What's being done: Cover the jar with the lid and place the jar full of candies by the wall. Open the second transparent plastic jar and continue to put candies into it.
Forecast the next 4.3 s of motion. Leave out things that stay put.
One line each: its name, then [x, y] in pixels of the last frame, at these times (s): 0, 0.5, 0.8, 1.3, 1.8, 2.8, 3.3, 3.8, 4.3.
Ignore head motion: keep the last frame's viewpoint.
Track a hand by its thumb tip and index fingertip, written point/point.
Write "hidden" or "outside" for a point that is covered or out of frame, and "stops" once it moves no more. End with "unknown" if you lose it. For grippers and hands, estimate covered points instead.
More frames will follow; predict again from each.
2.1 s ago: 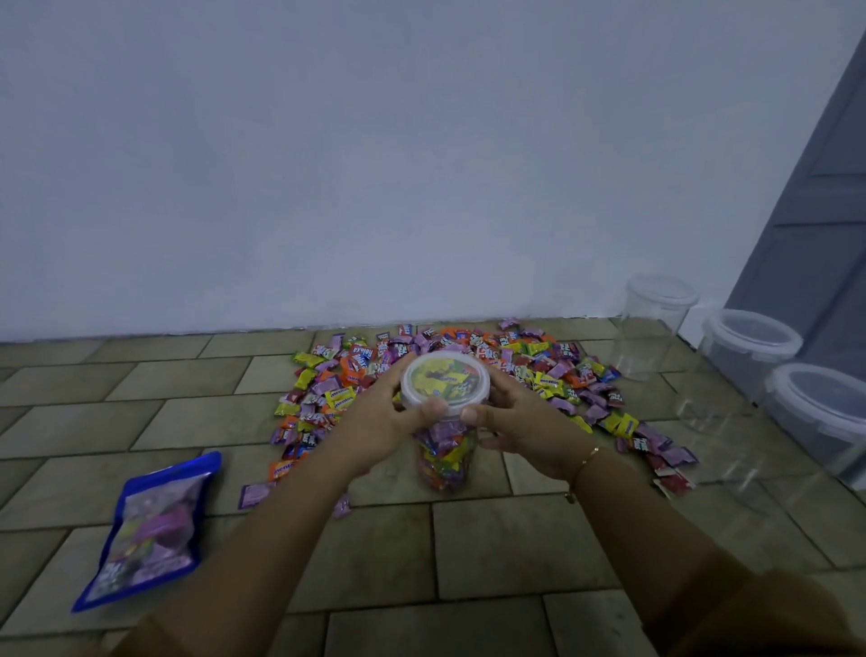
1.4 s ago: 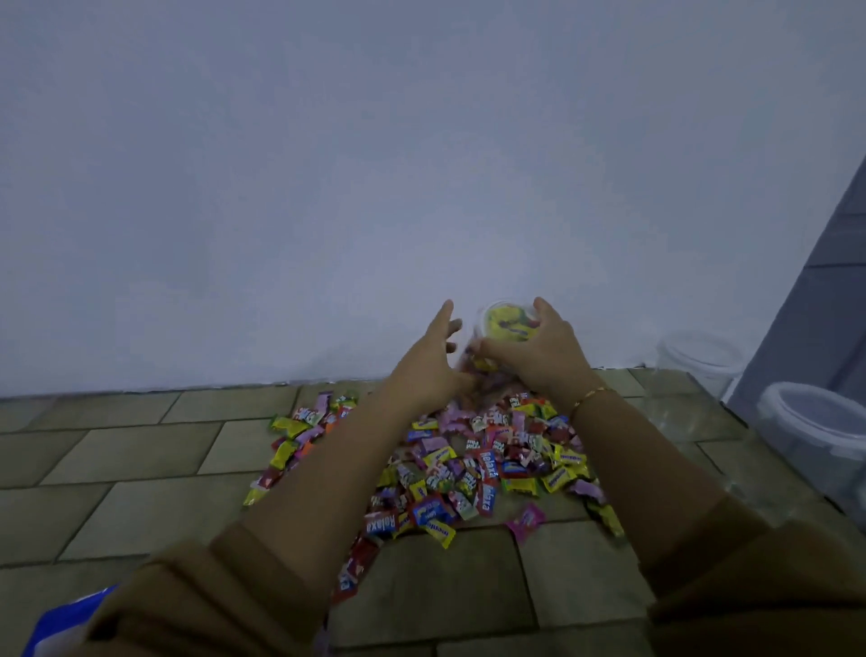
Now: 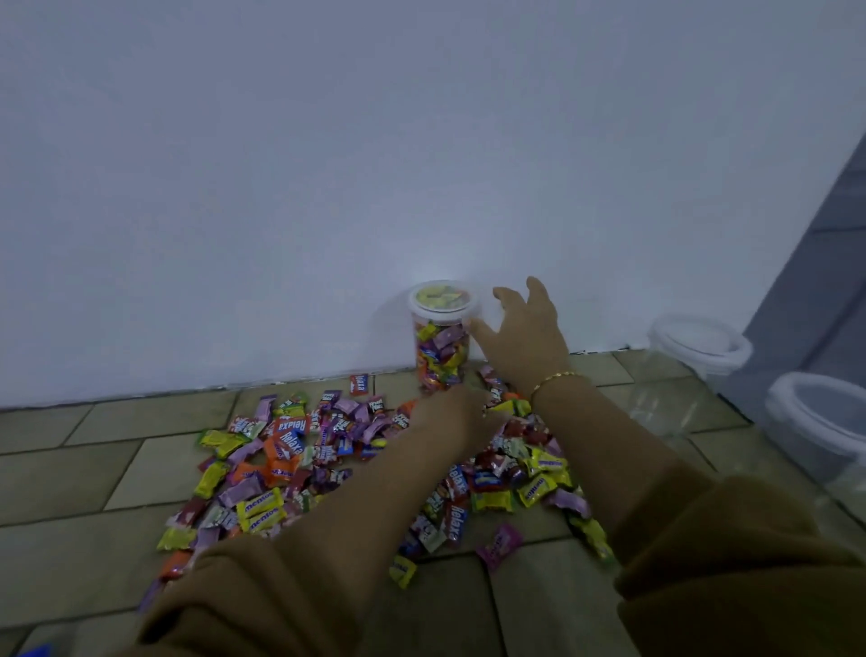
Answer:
clear plastic jar: [677, 386] [677, 386] [648, 382] [505, 476] [434, 603] [412, 616] [416, 620] [412, 630] [413, 629]
round clip-on lid: [700, 340] [700, 340] [666, 340] [522, 406] [431, 539] [407, 542] [413, 554] [413, 539] [571, 487]
left hand: [508, 409]/[487, 402] [652, 415]/[623, 391] [627, 387]/[604, 374] [510, 358]/[523, 397] [405, 523]/[385, 567] [397, 561]/[369, 549] [407, 581]/[410, 521] [305, 536]/[395, 525] [270, 558]/[361, 542]
right hand: [472, 316]/[498, 285] [682, 360]/[696, 313] [689, 387]/[667, 345] [570, 490]/[544, 432] outside/[431, 579] [462, 565]/[471, 656] [426, 505]/[450, 578] [451, 479]/[434, 500] [631, 478]/[624, 471]

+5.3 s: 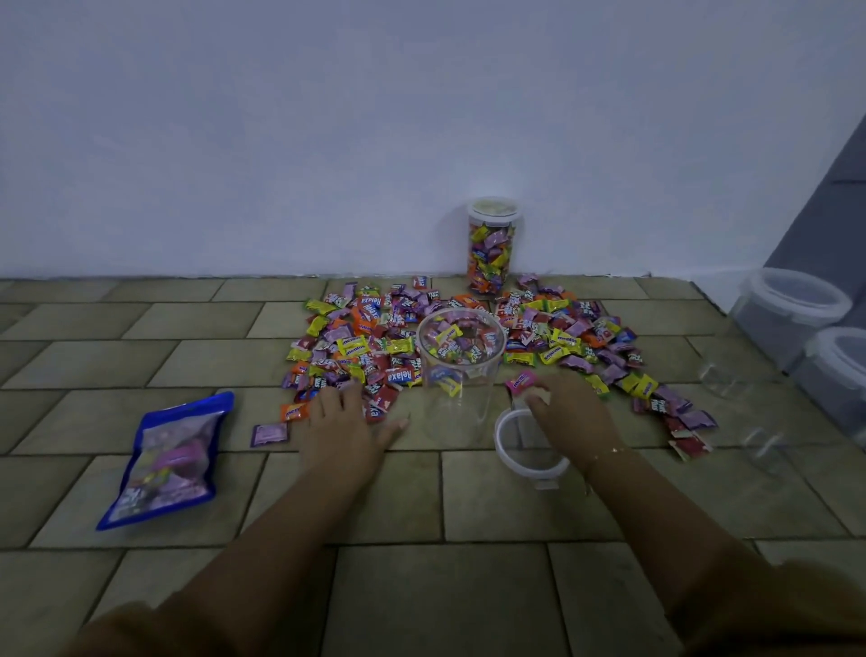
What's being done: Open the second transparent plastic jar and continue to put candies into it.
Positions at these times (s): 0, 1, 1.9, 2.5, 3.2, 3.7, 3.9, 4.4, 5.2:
clear plastic jar: [460, 368] [460, 368] [460, 368] [460, 368] [460, 368] [455, 373] [449, 373] [392, 353] [391, 352]
handful of wrapped candies: hidden [387, 371] [421, 287] [433, 290] hidden hidden hidden hidden hidden
handful of wrapped candies: hidden hidden [506, 297] [500, 302] [500, 302] [480, 306] hidden hidden hidden
left hand: [405, 411]/[353, 375] [399, 380]/[397, 362] [443, 292]/[444, 282] [463, 289]/[461, 283] [443, 276]/[465, 295] [482, 402]/[447, 322] [470, 400]/[436, 325] [422, 378]/[380, 322] [418, 373]/[376, 321]
right hand: [529, 392]/[533, 380] [495, 371]/[486, 363] [492, 310]/[495, 296] [484, 319]/[482, 306] [482, 316]/[481, 299] [477, 319]/[468, 289] [487, 308]/[484, 279] [515, 375]/[519, 388] [467, 376]/[456, 367]

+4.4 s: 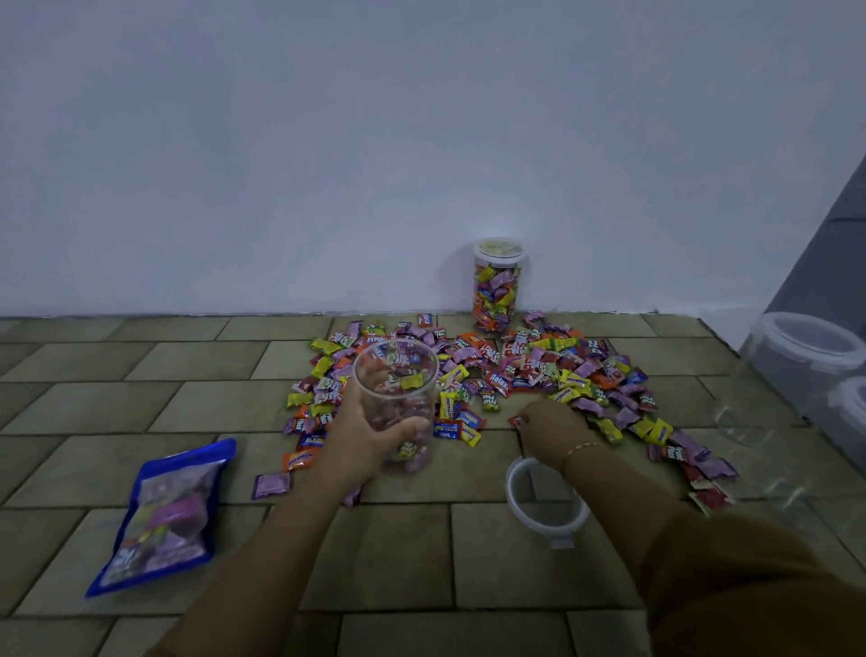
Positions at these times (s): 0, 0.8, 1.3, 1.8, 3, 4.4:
clear plastic jar: [399, 402] [399, 403] [420, 408] [427, 414] [429, 412] [457, 413]
handful of wrapped candies: hidden [465, 411] [480, 344] [452, 350] hidden hidden
handful of wrapped candies: hidden hidden hidden hidden [468, 451] [486, 351]
left hand: [431, 430]/[387, 368] [427, 424]/[382, 367] [451, 434]/[400, 370] [454, 440]/[408, 375] [460, 439]/[408, 372] [476, 442]/[439, 377]
right hand: [524, 421]/[529, 434] [475, 421]/[463, 411] [481, 354]/[487, 352] [433, 347]/[420, 348] [465, 462]/[452, 414] [474, 362]/[471, 356]

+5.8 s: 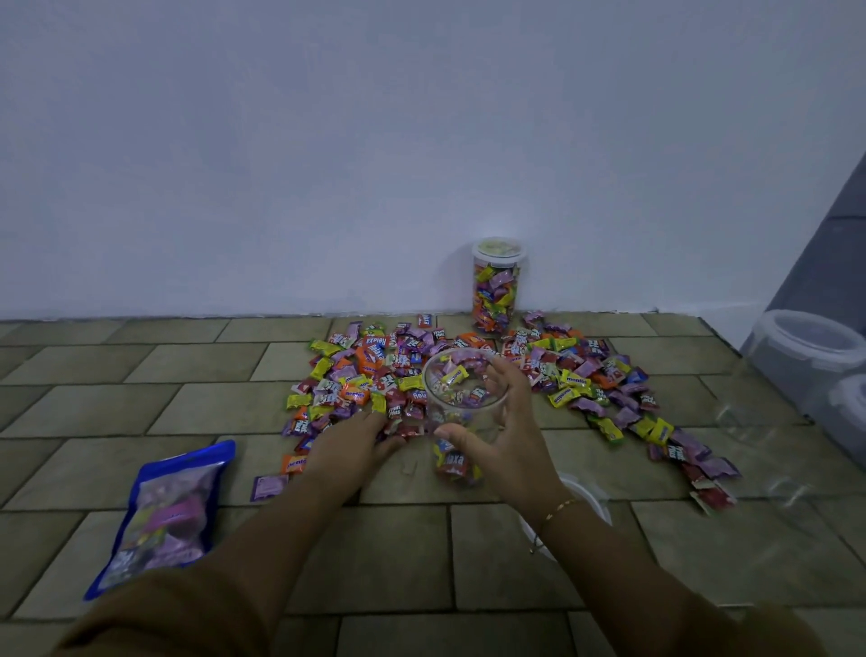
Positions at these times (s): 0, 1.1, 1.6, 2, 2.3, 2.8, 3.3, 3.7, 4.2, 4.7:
clear plastic jar: [463, 413] [465, 414] [465, 416] [465, 418] [470, 409] [528, 407] stops
handful of wrapped candies: [376, 423] [422, 297] [434, 323] hidden hidden hidden hidden hidden hidden hidden
handful of wrapped candies: hidden hidden hidden hidden [705, 471] [686, 451] [668, 445] [671, 421] [640, 327] [630, 304]
left hand: [403, 430]/[385, 424] [432, 278]/[452, 321] [451, 314]/[475, 347] [473, 357]/[476, 335] [503, 411]/[463, 366] [564, 414]/[512, 361] [581, 414]/[485, 335] [587, 416]/[508, 350] [567, 416]/[503, 349] [566, 413]/[516, 351]
right hand: [437, 429]/[483, 356] [438, 432]/[481, 363] [439, 429]/[483, 361] [437, 427]/[483, 353] [485, 429]/[541, 359] [635, 440]/[688, 422] [625, 441]/[646, 433] [630, 411]/[632, 399] [559, 312]/[565, 307] [561, 280]/[556, 280]

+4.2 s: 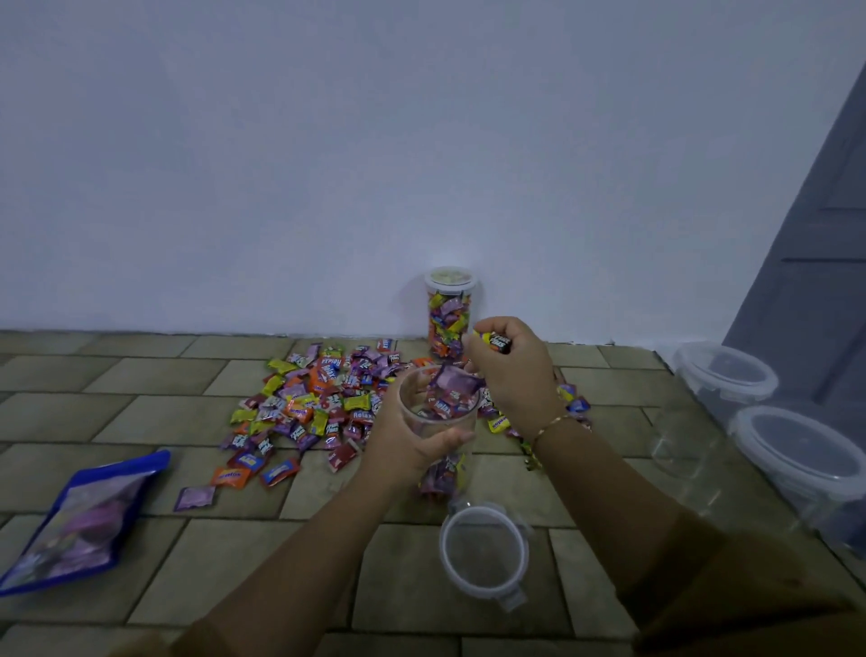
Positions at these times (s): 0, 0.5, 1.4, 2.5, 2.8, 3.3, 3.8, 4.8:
clear plastic jar: [440, 428] [437, 428] [424, 430] [413, 433] [421, 428] [421, 404] [428, 408] [420, 426]
handful of wrapped candies: [492, 343] [483, 321] [450, 334] hidden hidden hidden hidden hidden
handful of wrapped candies: hidden hidden hidden hidden hidden [542, 415] [535, 429] [469, 335]
left hand: [471, 434]/[426, 369] [473, 432]/[430, 370] [458, 435]/[421, 374] [439, 448]/[418, 379] [454, 449]/[414, 376] [457, 427]/[404, 357] [454, 461]/[417, 403] [446, 485]/[403, 419]
right hand: [468, 333]/[474, 329] [469, 304]/[465, 304] [442, 321]/[437, 320] [414, 379]/[410, 378] [455, 380]/[467, 357] [506, 420]/[548, 398] [521, 450]/[525, 437] [446, 329]/[458, 321]

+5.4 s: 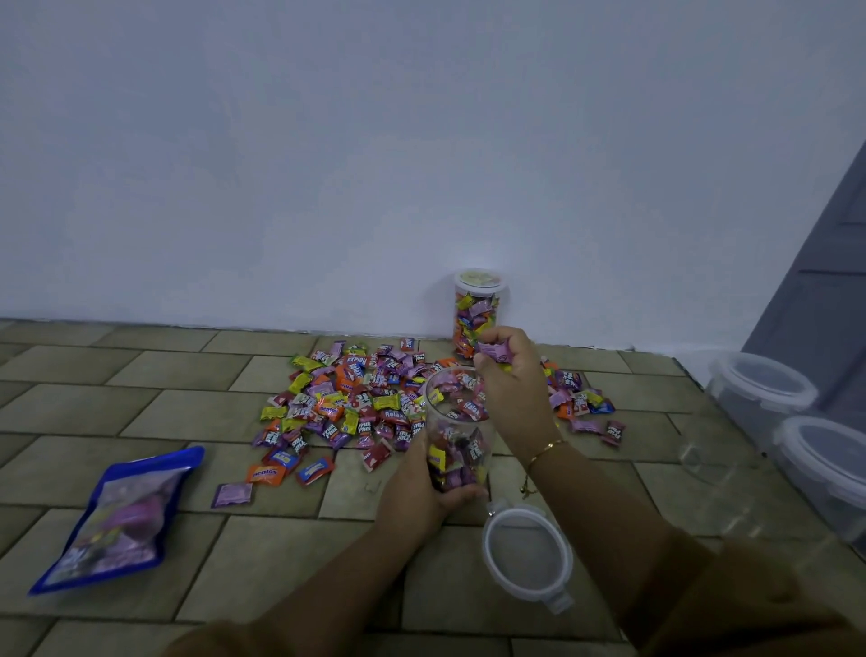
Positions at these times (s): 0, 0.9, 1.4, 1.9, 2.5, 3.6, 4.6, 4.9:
clear plastic jar: [457, 431] [454, 433] [455, 434] [459, 418] [457, 406] [458, 412] [444, 426] [449, 418]
handful of wrapped candies: [495, 352] [487, 373] hidden hidden hidden hidden hidden hidden
handful of wrapped candies: hidden hidden hidden [548, 413] [545, 425] [542, 334] hidden hidden
left hand: [490, 490]/[444, 424] [494, 491]/[448, 429] [492, 494]/[447, 428] [487, 477]/[441, 426] [488, 457]/[441, 411] [487, 468]/[442, 419] [481, 484]/[437, 440] [481, 472]/[440, 423]
right hand: [477, 353]/[476, 338] [465, 352]/[476, 391] [458, 345]/[461, 358] [528, 393]/[547, 391] [513, 431]/[556, 394] [517, 328]/[517, 330] [453, 371]/[468, 331] [516, 353]/[506, 369]

